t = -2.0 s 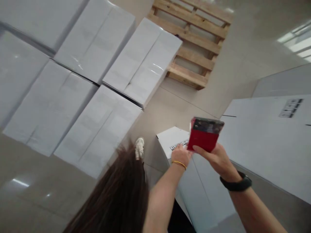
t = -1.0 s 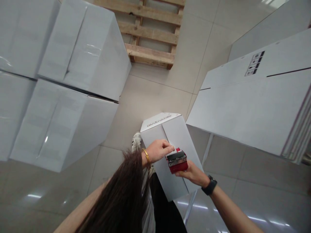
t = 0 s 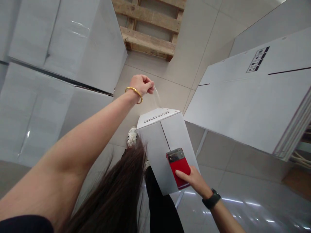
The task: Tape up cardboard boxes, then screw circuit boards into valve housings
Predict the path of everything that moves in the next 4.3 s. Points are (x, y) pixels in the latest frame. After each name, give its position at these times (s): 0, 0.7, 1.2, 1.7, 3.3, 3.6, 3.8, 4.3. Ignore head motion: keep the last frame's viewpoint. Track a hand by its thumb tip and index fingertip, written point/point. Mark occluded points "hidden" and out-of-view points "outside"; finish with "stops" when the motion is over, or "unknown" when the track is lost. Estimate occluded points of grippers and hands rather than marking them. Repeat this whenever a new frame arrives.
red tape dispenser: (179, 168) (173, 157) (173, 156) (171, 154) hidden (186, 193) (209, 214) outside
white cardboard box: (167, 150) (163, 140) (164, 137) (164, 136) (176, 148) (181, 155) (192, 177) (230, 224)
left hand: (153, 85)/(152, 88) (158, 112)/(155, 111) (150, 111)/(147, 107) (164, 103)/(160, 107) (183, 120)/(167, 117) (185, 120)/(168, 117) (179, 140)/(165, 133) outside
right hand: (175, 171)/(177, 175) (168, 155)/(173, 163) (168, 155)/(174, 162) (167, 153)/(172, 160) unknown

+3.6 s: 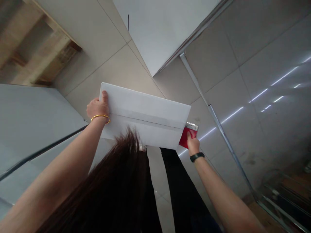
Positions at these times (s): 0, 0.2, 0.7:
red tape dispenser: (189, 135) (205, 138) (219, 175)
white cardboard box: (145, 118) (152, 131) (195, 142)
left hand: (105, 92)/(103, 103) (110, 116)/(106, 121) (231, 149)/(221, 153)
right hand: (186, 130)/(185, 133) (205, 143)/(200, 142) (228, 186)/(209, 174)

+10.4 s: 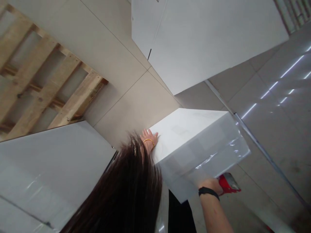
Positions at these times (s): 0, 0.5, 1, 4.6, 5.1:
red tape dispenser: hidden hidden (163, 121) (54, 192) (54, 192)
white cardboard box: (197, 152) (202, 146) (136, 128) (78, 149) (78, 149)
white cardboard box: hidden hidden hidden outside (266, 177)
left hand: (161, 131)/(156, 127) (178, 145)/(174, 135) (83, 203)/(74, 182) (247, 178)/(237, 162) (239, 167)/(227, 148)

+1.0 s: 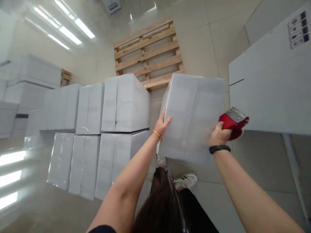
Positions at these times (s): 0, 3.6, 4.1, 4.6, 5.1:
red tape dispenser: (233, 123) (157, 105) stops
white cardboard box: (193, 118) (151, 103) stops
left hand: (171, 118)/(165, 109) outside (295, 222)/(290, 193) unknown
right hand: (222, 123)/(226, 124) outside outside outside outside

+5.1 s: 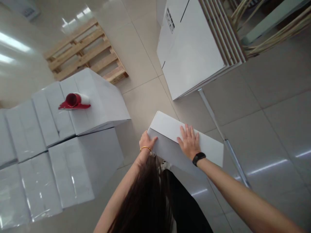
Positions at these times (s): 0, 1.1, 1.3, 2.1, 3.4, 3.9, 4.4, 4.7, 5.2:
red tape dispenser: (74, 102) (64, 103) (72, 102) (184, 153) (185, 146) stops
white cardboard box: (185, 146) (151, 138) (145, 137) (180, 150) (174, 143) (173, 135) (172, 133) stops
right hand: (178, 137)/(181, 128) (60, 109)/(68, 109) (70, 110)/(78, 106) (184, 163)/(184, 161) (176, 147)/(184, 150) (176, 145)/(184, 148) stops

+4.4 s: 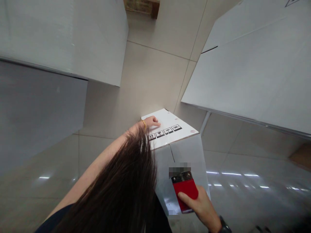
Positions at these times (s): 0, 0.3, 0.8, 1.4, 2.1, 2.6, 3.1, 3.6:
red tape dispenser: (186, 191) (185, 191) (185, 189) (185, 188) (185, 189) (185, 187) (185, 188) (200, 210)
white cardboard box: (175, 159) (175, 158) (175, 158) (175, 156) (175, 157) (174, 155) (178, 159) (209, 205)
left hand: (160, 126)/(157, 123) (161, 126)/(157, 124) (155, 105)/(154, 106) (153, 104)/(151, 106) (160, 123)/(156, 124) (159, 124)/(156, 122) unknown
right hand: (179, 191)/(184, 198) (179, 191)/(184, 198) (180, 191)/(185, 197) (179, 190)/(183, 196) (179, 190)/(184, 196) (179, 190)/(183, 196) (179, 190)/(182, 193) (202, 222)/(201, 224)

